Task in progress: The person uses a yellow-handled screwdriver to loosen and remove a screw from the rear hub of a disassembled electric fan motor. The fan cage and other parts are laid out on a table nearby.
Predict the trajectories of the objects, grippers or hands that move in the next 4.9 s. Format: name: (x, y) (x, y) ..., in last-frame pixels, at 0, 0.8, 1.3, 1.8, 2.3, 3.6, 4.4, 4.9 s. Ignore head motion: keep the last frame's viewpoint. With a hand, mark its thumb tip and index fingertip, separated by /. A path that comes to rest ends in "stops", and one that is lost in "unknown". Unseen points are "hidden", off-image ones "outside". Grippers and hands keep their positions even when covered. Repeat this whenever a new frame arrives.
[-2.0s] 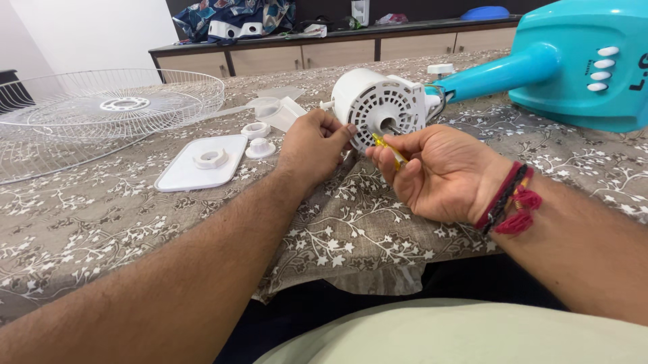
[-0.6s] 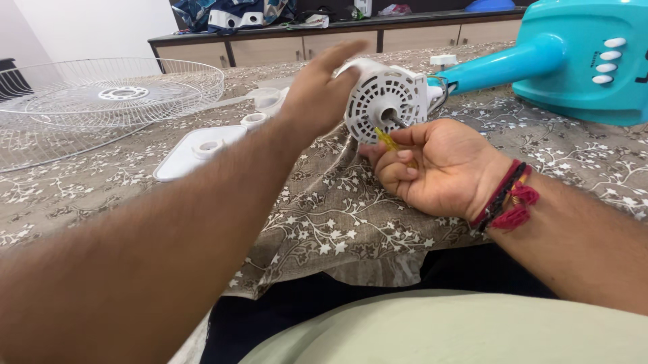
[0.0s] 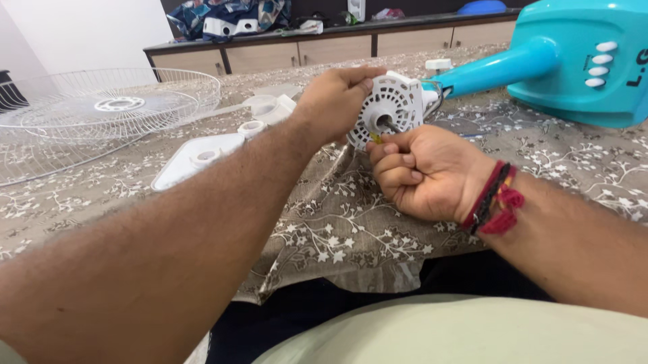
yellow-handled screwdriver: (379, 141) (372, 145) (377, 144) (382, 144) (386, 155) (382, 145) (375, 135) (383, 146)
left hand: (365, 86)/(378, 78) (366, 92)/(382, 72) (355, 96)/(370, 74) (351, 98)/(364, 76) (349, 100)/(364, 70) (371, 126)/(370, 141) (378, 62)/(397, 61) (366, 72)/(387, 73)
right hand: (382, 142)/(378, 144) (370, 145)/(365, 143) (379, 139)/(367, 131) (383, 136)/(377, 142) (372, 141)/(365, 145) (386, 128)/(370, 145) (393, 140)/(383, 135) (386, 142)/(377, 157)

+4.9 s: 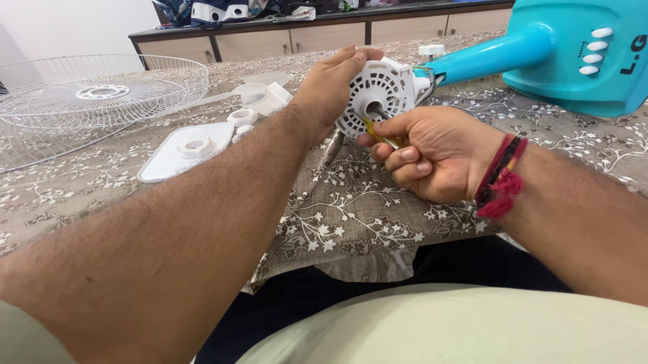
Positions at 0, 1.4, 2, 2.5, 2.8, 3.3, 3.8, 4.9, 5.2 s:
yellow-handled screwdriver: (377, 132) (380, 138) (374, 132) (372, 129) (377, 131) (381, 123) (380, 125) (386, 130) (388, 125)
right hand: (380, 129)/(371, 144) (380, 132)/(371, 133) (390, 133)/(364, 136) (389, 132)/(363, 137) (388, 130)/(364, 136) (400, 127)/(377, 132) (401, 129)/(362, 137) (383, 128)/(374, 142) (393, 123)/(361, 135)

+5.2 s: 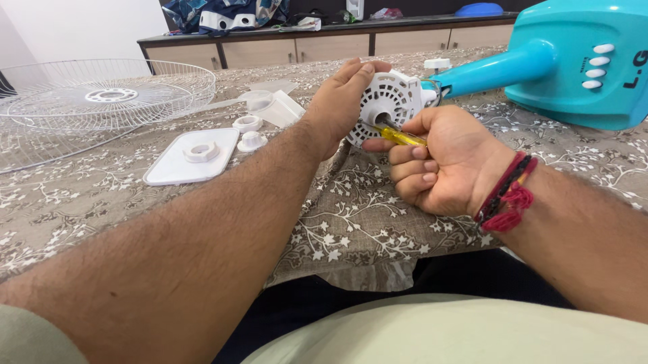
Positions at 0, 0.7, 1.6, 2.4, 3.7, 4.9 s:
yellow-handled screwdriver: (395, 135) (380, 147) (394, 136) (395, 137) (395, 136) (380, 137)
right hand: (400, 134)/(368, 145) (386, 133)/(372, 138) (394, 122)/(366, 142) (402, 133)/(373, 142) (397, 126)/(382, 145) (388, 126)/(364, 146)

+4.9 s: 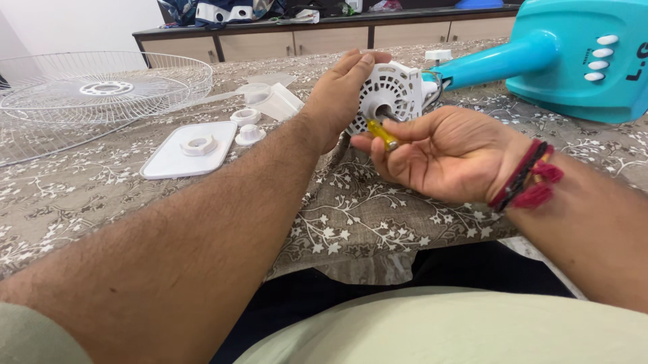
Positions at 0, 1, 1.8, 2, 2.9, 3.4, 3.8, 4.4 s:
yellow-handled screwdriver: (379, 131) (381, 138) (388, 159) (387, 160) (381, 141) (384, 142) (384, 142) (386, 153)
left hand: (367, 57)/(390, 61) (389, 119)/(371, 137) (392, 134)/(381, 151) (393, 135)/(380, 151) (390, 125)/(375, 148) (385, 132)/(377, 154) (392, 128)/(378, 150) (387, 128)/(382, 141)
right hand: (387, 120)/(363, 140) (383, 147)/(385, 144) (389, 141)/(387, 151) (391, 141)/(387, 148) (392, 144)/(401, 151) (395, 147)/(405, 153) (386, 151)/(410, 148) (386, 165)/(375, 157)

